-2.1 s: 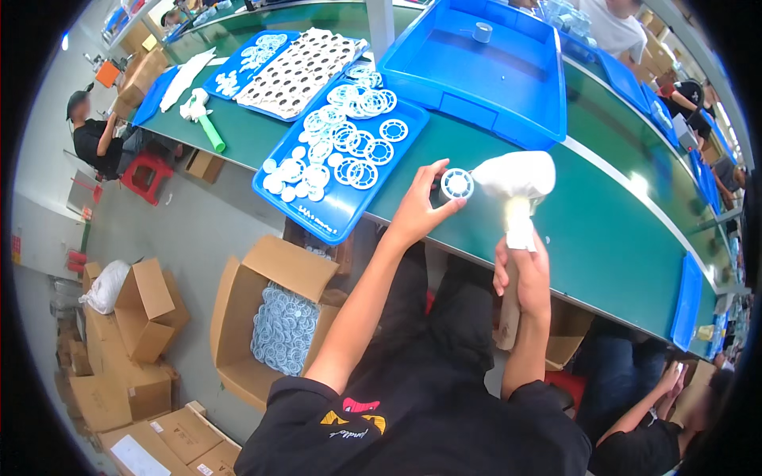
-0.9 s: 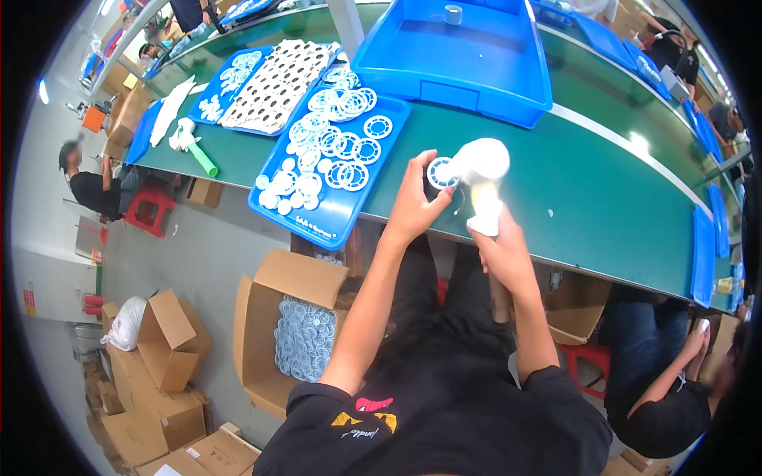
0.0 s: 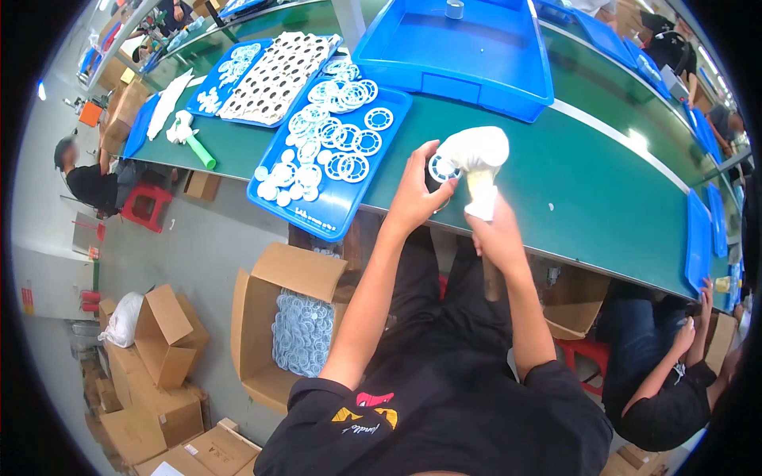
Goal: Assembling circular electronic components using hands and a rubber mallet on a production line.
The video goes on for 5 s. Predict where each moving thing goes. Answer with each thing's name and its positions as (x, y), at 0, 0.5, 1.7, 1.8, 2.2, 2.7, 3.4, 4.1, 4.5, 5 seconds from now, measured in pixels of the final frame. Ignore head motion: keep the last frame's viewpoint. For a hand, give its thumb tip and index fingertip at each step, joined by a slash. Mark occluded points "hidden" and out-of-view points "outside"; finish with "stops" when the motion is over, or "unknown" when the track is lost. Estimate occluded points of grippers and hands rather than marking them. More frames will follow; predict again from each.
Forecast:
mallet with white wrapped head: (482, 190) (483, 191) (483, 189) (484, 194) (495, 187) (487, 192) (503, 192) (516, 184) stops
pale blue cylindrical housing: (443, 170) (443, 172) (441, 174) (441, 175) (442, 172) (435, 166) (413, 178) (429, 170) (434, 176) (507, 228)
left hand: (458, 182)/(436, 145) (455, 185)/(434, 143) (450, 186)/(439, 146) (449, 187)/(440, 150) (456, 187)/(441, 150) (446, 176)/(425, 143) (393, 158)/(412, 140) (426, 171)/(412, 142) (440, 181)/(425, 144) (517, 241)/(508, 168)
right hand: (467, 212)/(471, 199) (469, 206)/(477, 200) (472, 215)/(473, 200) (471, 216)/(474, 201) (480, 205)/(482, 200) (475, 208)/(476, 202) (489, 203)/(490, 198) (495, 193)/(527, 179) (498, 217)/(508, 200) (499, 246)/(516, 208)

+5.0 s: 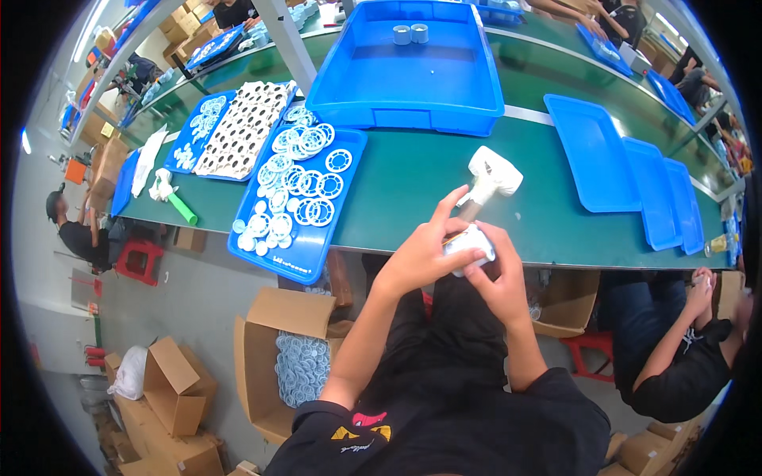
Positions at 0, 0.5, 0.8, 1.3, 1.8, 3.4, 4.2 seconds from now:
pale blue cylindrical housing: (469, 248) (533, 220) (592, 184) (593, 183) (603, 192) (604, 199) (604, 199)
left hand: (480, 258)/(463, 188) (424, 192)/(402, 172) (396, 196)/(394, 184) (406, 205)/(402, 194) (405, 205)/(402, 195) (411, 209)/(409, 199) (410, 209)/(408, 201)
right hand: (465, 265)/(477, 225) (531, 222)/(539, 205) (586, 182)/(607, 175) (587, 182)/(607, 178) (595, 190)/(616, 186) (571, 190)/(571, 189) (567, 189)/(567, 190)

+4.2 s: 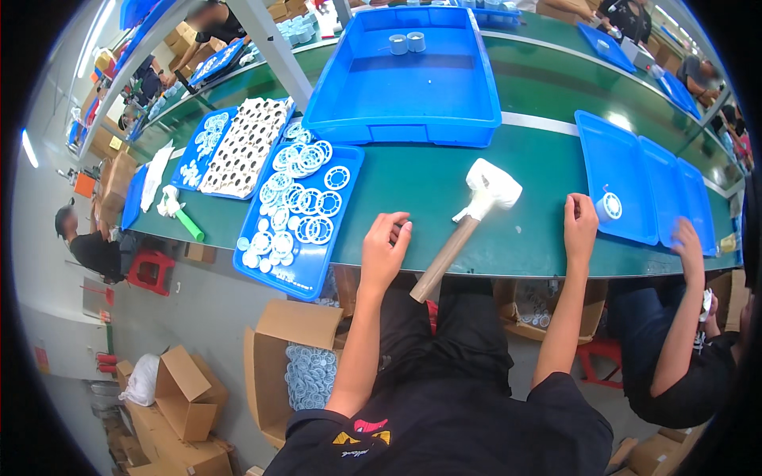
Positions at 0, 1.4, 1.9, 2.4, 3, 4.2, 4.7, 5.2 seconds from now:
pale blue cylindrical housing: (398, 44) (398, 44) (405, 46) (415, 62) (362, 196) (383, 232) stops
pale blue cylindrical housing: (416, 42) (416, 42) (421, 43) (413, 77) (390, 180) (400, 209) (399, 211) (408, 220)
left hand: (409, 225)/(407, 217) (419, 237)/(418, 224) (427, 253)/(425, 232) (423, 246)/(421, 230) (391, 231)/(342, 184) (411, 238)/(375, 201) (403, 244)/(383, 218) (409, 242)/(381, 214)
right hand: (571, 198)/(571, 199) (444, 88)/(445, 75) (408, 35)/(418, 31) (426, 55)/(424, 47) (395, 181)/(393, 171) (386, 213)/(387, 186) (384, 209)/(392, 202) (392, 188)/(403, 199)

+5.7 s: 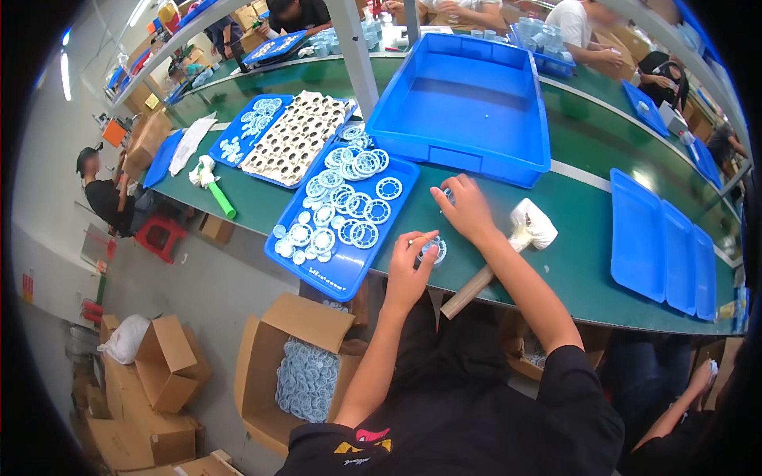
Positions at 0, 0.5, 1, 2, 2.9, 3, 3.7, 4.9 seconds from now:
pale blue cylindrical housing: (433, 250) (432, 250) (432, 250) (432, 250) (434, 234) (427, 238) (430, 229) (424, 231)
pale blue round cap: hidden hidden hidden hidden hidden hidden (343, 213) (425, 228)
left hand: (439, 249)/(433, 231) (433, 240)/(429, 236) (420, 235)/(417, 239) (412, 243)/(404, 240) (452, 247)/(433, 217) (447, 247)/(427, 216) (442, 245)/(429, 222) (439, 243)/(423, 220)
right hand: (434, 191)/(445, 190) (441, 190)/(450, 187) (441, 192)/(449, 191) (443, 193)/(450, 191) (457, 177)/(460, 176) (411, 199)/(412, 194) (346, 224)/(346, 213) (433, 242)/(428, 228)

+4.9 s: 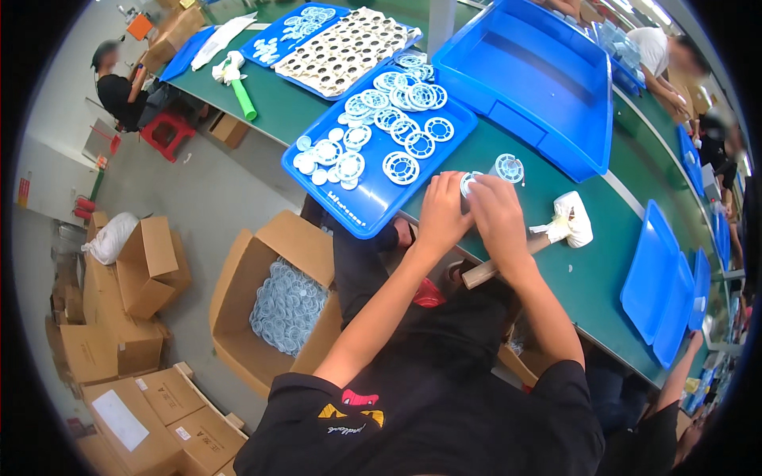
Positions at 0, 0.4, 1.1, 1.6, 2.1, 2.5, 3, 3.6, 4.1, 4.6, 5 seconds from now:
mallet with white wrapped head: (547, 237) (547, 237) (547, 237) (547, 237) (547, 237) (547, 237) (563, 247) (592, 286) (576, 286) (580, 279) (594, 254)
pale blue cylindrical housing: (469, 188) (480, 187) (475, 193) (471, 194) (473, 193) (475, 198) (514, 231) (534, 241) (530, 231) (532, 233) (536, 236)
pale blue slotted ring: (401, 168) (401, 166) (541, 181) (542, 179) (475, 188) (478, 194) (518, 227) (538, 239) (533, 228) (536, 230) (540, 235)
pale blue round cap: (470, 184) (479, 186) (482, 188) (476, 189) (477, 188) (479, 194) (525, 227) (542, 238) (537, 227) (539, 228) (543, 233)
left hand: (473, 204)/(465, 175) (479, 202)/(463, 173) (484, 206)/(469, 177) (481, 209)/(465, 177) (477, 207)/(464, 183) (482, 208)/(469, 180) (518, 247)/(512, 210) (531, 262)/(535, 221) (529, 246)/(529, 209) (529, 249)/(528, 206) (523, 250)/(524, 206)
right hand: (474, 202)/(473, 186) (413, 190)/(417, 173) (553, 178)/(554, 170) (532, 184)/(553, 167) (465, 201)/(486, 178) (465, 205)/(489, 183) (545, 267)/(558, 247) (575, 290)/(583, 281) (560, 292)/(570, 281) (569, 293)/(577, 278) (586, 276)/(592, 251)

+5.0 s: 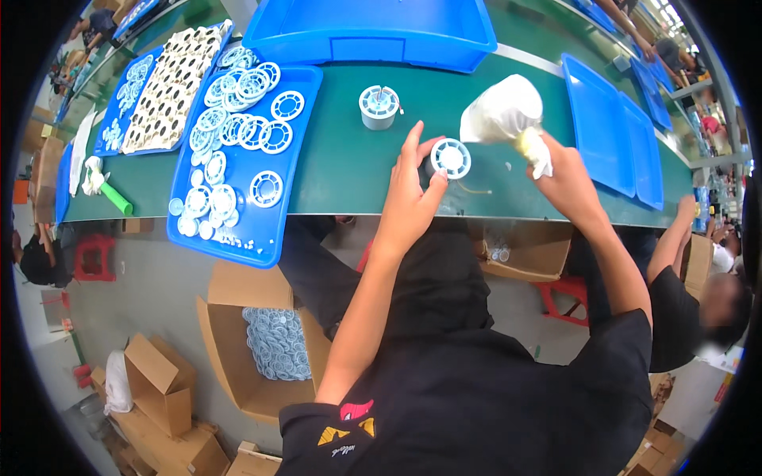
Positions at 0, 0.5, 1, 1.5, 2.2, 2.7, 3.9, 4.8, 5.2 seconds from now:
mallet with white wrapped head: (529, 142) (511, 122) (518, 131) stops
pale blue cylindrical housing: (446, 162) (449, 160) (449, 162) (600, 153) (596, 156) (596, 156) hidden hidden hidden
pale blue cylindrical housing: (379, 107) (379, 107) (392, 109) (395, 146) (402, 151) (410, 153) (401, 167) (402, 153) (401, 150)
pale blue slotted ring: (450, 158) (451, 157) (450, 159) (605, 150) (603, 154) (603, 154) hidden hidden hidden
pale blue slotted ring: (287, 105) (287, 105) (287, 105) (287, 105) (287, 105) (287, 105) (288, 102) (442, 136) (403, 144)
pale blue round cap: (450, 158) (451, 157) (450, 159) (605, 150) (603, 154) (603, 154) hidden hidden hidden
pale blue round cap: hidden hidden hidden hidden hidden (185, 178) hidden (402, 147) (402, 142)
left hand: (444, 178)/(421, 130) (435, 172)/(419, 134) (407, 125)/(393, 95) (418, 158)/(404, 121) (418, 165)/(401, 132) (424, 169)/(406, 125) (418, 170)/(400, 132) (416, 168)/(387, 137) (407, 169)/(384, 142)
right hand: (532, 169)/(525, 139) (521, 148)/(519, 135) (429, 182)/(433, 143) (593, 132)/(611, 129) (222, 183)/(218, 175) (195, 181)/(194, 177) (298, 116)/(297, 105) (439, 154)/(444, 118) (394, 164)/(403, 123)

